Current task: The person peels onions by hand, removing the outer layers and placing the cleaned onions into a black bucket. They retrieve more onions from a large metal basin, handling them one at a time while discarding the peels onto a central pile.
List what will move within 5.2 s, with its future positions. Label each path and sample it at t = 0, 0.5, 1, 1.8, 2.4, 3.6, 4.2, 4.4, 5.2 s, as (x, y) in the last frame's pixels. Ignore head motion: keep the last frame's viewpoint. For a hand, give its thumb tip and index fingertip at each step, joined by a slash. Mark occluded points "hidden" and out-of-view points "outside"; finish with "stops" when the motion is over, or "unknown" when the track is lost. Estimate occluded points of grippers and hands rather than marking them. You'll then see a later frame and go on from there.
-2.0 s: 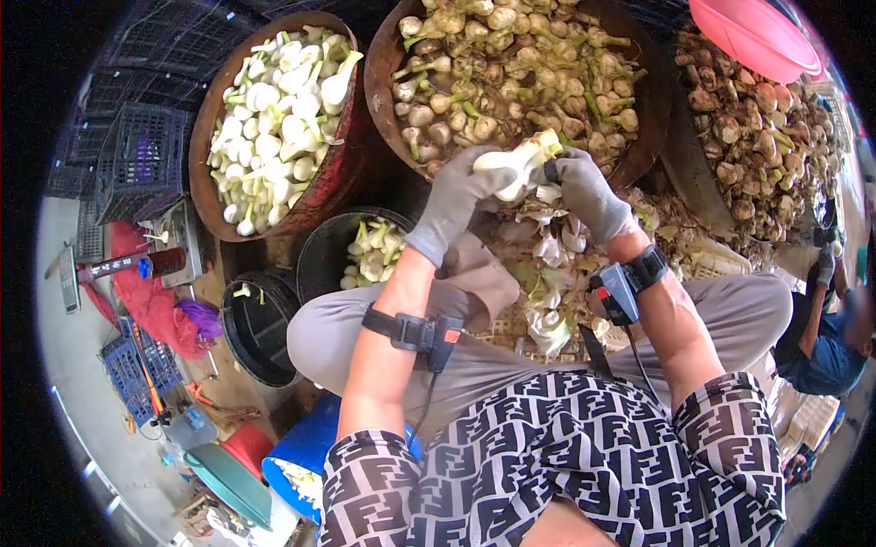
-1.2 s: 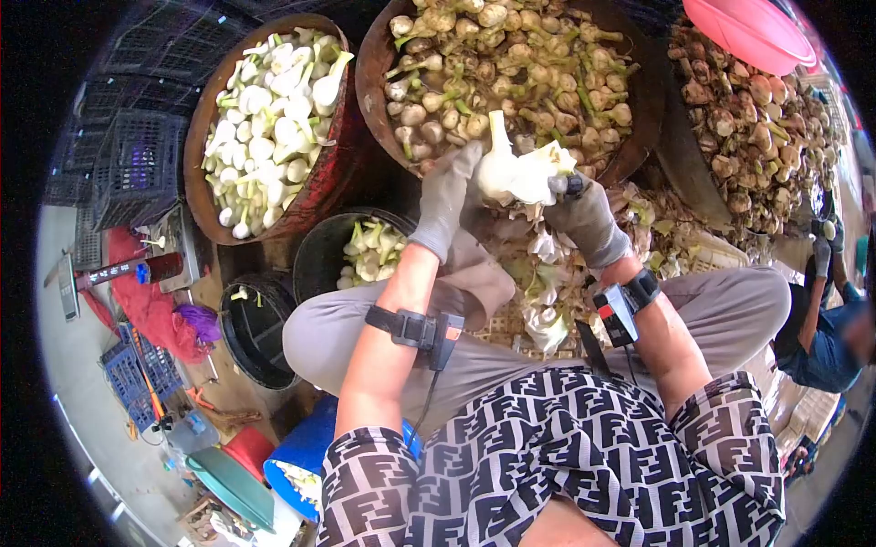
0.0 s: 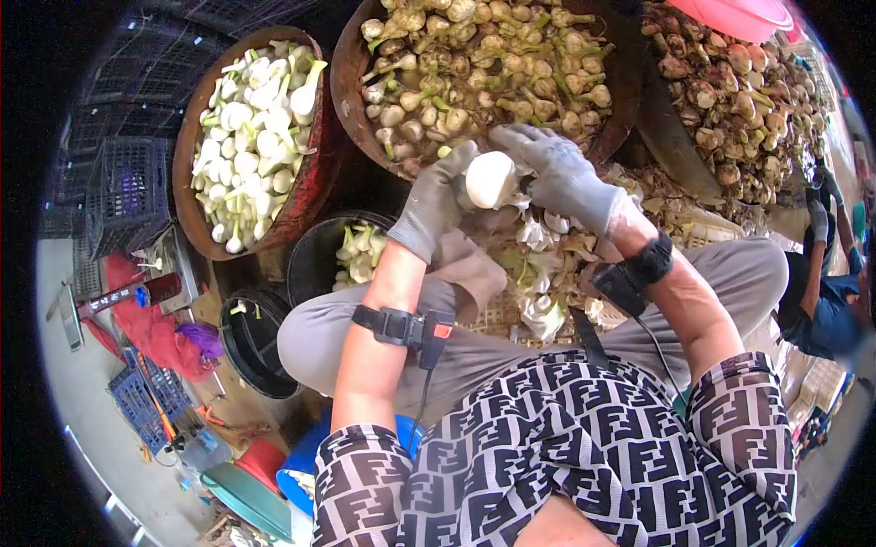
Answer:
small knife: hidden (533, 187) (527, 206) (582, 139) (523, 197) (498, 186) hidden hidden (518, 144)
onion bulb: (490, 179) (465, 162) (473, 172) (466, 163) (480, 176) (477, 175) hidden hidden hidden
left hand: (461, 143)/(483, 148) (437, 135)/(462, 138) (445, 143)/(468, 151) (440, 144)/(461, 144) (457, 152)/(478, 157) (455, 149)/(458, 159) (311, 121)/(345, 108) (330, 118)/(356, 106) (496, 176)/(478, 126)
right hand: (526, 175)/(506, 140) (524, 187)/(517, 145) (520, 211)/(513, 203) (563, 138)/(542, 132) (524, 195)/(512, 186) (499, 188)/(501, 181) (492, 157)/(486, 153) (505, 170)/(499, 163) (502, 135)/(491, 140)

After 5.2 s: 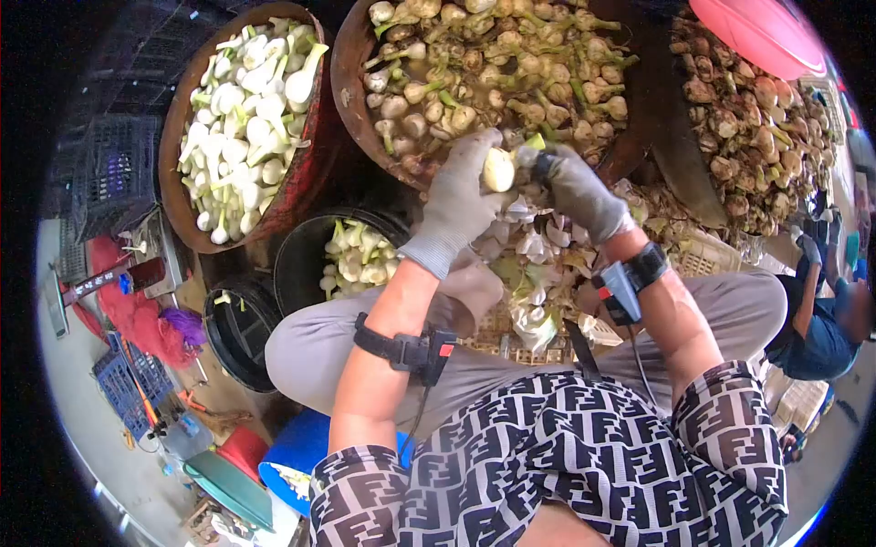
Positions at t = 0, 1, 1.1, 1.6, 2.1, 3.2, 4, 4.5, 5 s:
small knife: (538, 164) (555, 196) (560, 190) (576, 190) (529, 225) (570, 146) (553, 192) (566, 194) (596, 199)
onion bulb: (498, 168) (485, 172) (491, 171) (479, 185) (497, 204) hidden hidden hidden hidden
onion bulb: hidden hidden hidden hidden hidden (502, 164) (500, 179) (493, 187) (523, 210)
left hand: (510, 195)/(496, 139) (458, 148)/(487, 159) (464, 153)/(478, 155) (453, 144)/(489, 158) (476, 164)/(509, 180) (512, 185)/(486, 124) (483, 159)/(513, 172) (470, 159)/(477, 156) (510, 198)/(511, 188)
right hand: (523, 153)/(508, 155) (526, 210)/(517, 190) (531, 209)/(521, 189) (544, 202)/(543, 189) (526, 227)/(517, 212) (555, 151)/(547, 137) (538, 188)/(529, 179) (546, 213)/(540, 198) (557, 234)/(570, 212)

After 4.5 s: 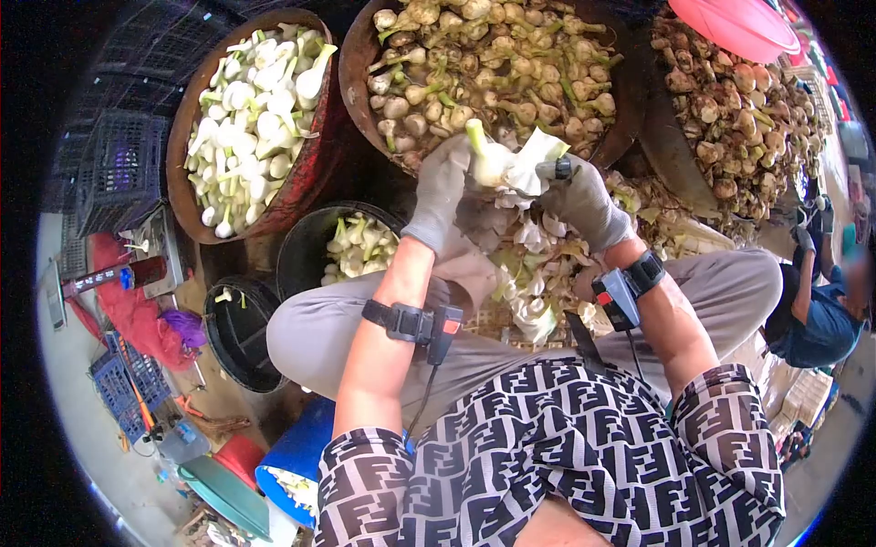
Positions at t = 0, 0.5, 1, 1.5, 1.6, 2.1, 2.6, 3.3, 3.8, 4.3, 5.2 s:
small knife: (557, 168) (585, 171) (563, 174) (542, 177) (562, 188) (512, 192) (589, 122) (540, 117) (516, 116) (528, 142) (531, 157)
onion bulb: (490, 163) (518, 181) (450, 133) (495, 158) (482, 155) (498, 164) (458, 115) hidden hidden hidden hidden
onion bulb: hidden hidden hidden hidden hidden hidden hidden (521, 110) (496, 132) (498, 151) (489, 145)
left hand: (468, 137)/(474, 137) (505, 165)/(507, 159) (428, 137)/(443, 128) (470, 140)/(486, 141) (461, 143)/(470, 144) (475, 149)/(480, 155) (422, 104)/(440, 103) (420, 97)/(437, 97) (490, 124)/(460, 105) (510, 174)/(492, 134) (473, 127)/(486, 141)
right hand: (540, 187)/(533, 172) (551, 204)/(562, 184) (610, 201)/(615, 181) (538, 172)/(539, 163) (555, 185)/(556, 182) (510, 176)/(516, 138) (602, 122)/(588, 106) (536, 100)/(545, 104) (506, 126)/(507, 122) (511, 136)/(508, 139) (519, 164)/(511, 151)

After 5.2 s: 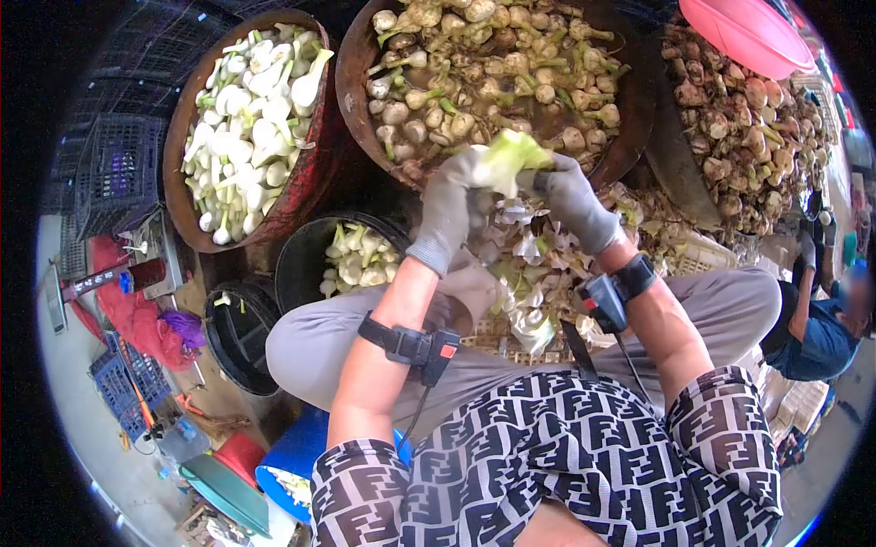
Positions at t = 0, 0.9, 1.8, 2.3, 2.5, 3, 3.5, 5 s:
small knife: (534, 181) hidden hidden (527, 160) (540, 168) (541, 168) (549, 180) hidden
onion bulb: (490, 167) (455, 145) (459, 174) (490, 216) (492, 221) (490, 222) (488, 221) (460, 209)
left hand: (474, 150)/(487, 162) (412, 148)/(432, 135) (450, 134)/(460, 137) (510, 189)/(486, 153) (510, 174)/(506, 160) (512, 181)/(500, 155) (494, 159)/(520, 169) (459, 164)/(484, 160)
right hand: (521, 188)/(513, 173) (599, 225)/(595, 212) (524, 127)/(528, 123) (517, 169)/(518, 166) (529, 174)/(526, 173) (528, 157)/(523, 161) (536, 176)/(533, 165) (613, 247)/(614, 234)

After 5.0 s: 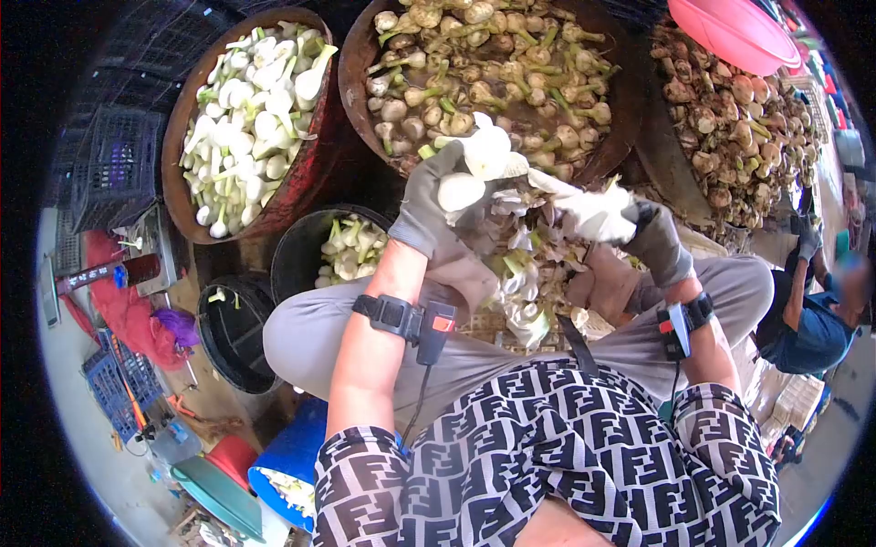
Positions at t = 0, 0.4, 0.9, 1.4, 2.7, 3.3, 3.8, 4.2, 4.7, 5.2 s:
small knife: hidden hidden hidden hidden hidden hidden (523, 152) (526, 154) (526, 177) (546, 177)
onion bulb: (460, 191) (455, 187) (467, 194) (480, 198) hidden hidden hidden hidden hidden hidden
onion bulb: (486, 152) (474, 143) (491, 161) (511, 157) hidden hidden hidden hidden hidden hidden
left hand: (461, 147)/(483, 145) (439, 140)/(462, 137) (466, 151)/(482, 149) (476, 149)/(491, 154) (242, 103)/(220, 82) (478, 146)/(472, 127) (506, 186)/(475, 134) (510, 187)/(484, 136) (472, 133)/(494, 153) (459, 135)/(486, 154)
right hand: (607, 231)/(607, 219) (591, 249)/(595, 232) (563, 150)/(555, 148) (603, 152)/(594, 141) (569, 158)/(560, 144) (555, 139)/(552, 134) (504, 140)/(499, 140) (512, 153)/(508, 157) (518, 175)/(509, 162) (521, 188)/(514, 175)

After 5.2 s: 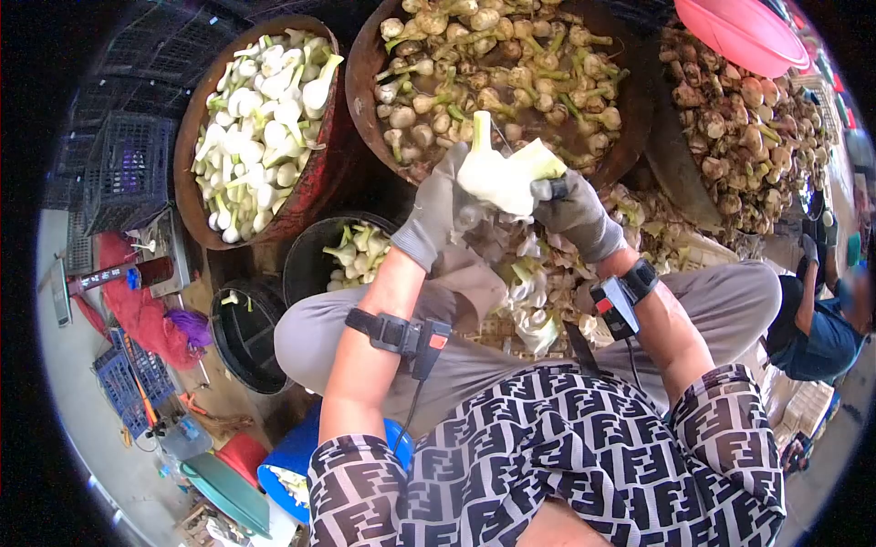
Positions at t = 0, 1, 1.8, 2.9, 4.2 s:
small knife: (550, 189) hidden (506, 140) (533, 180) hidden
onion bulb: hidden hidden (451, 154) (484, 171) (509, 187)
left hand: (463, 147)/(490, 166) (317, 128)/(347, 114) (460, 155)/(429, 112) (460, 140)/(493, 158) (493, 176)/(491, 165)
right hand: (526, 200)/(518, 187) (568, 193)/(561, 187) (500, 137)/(500, 145) (516, 171)/(512, 162) (587, 238)/(587, 221)

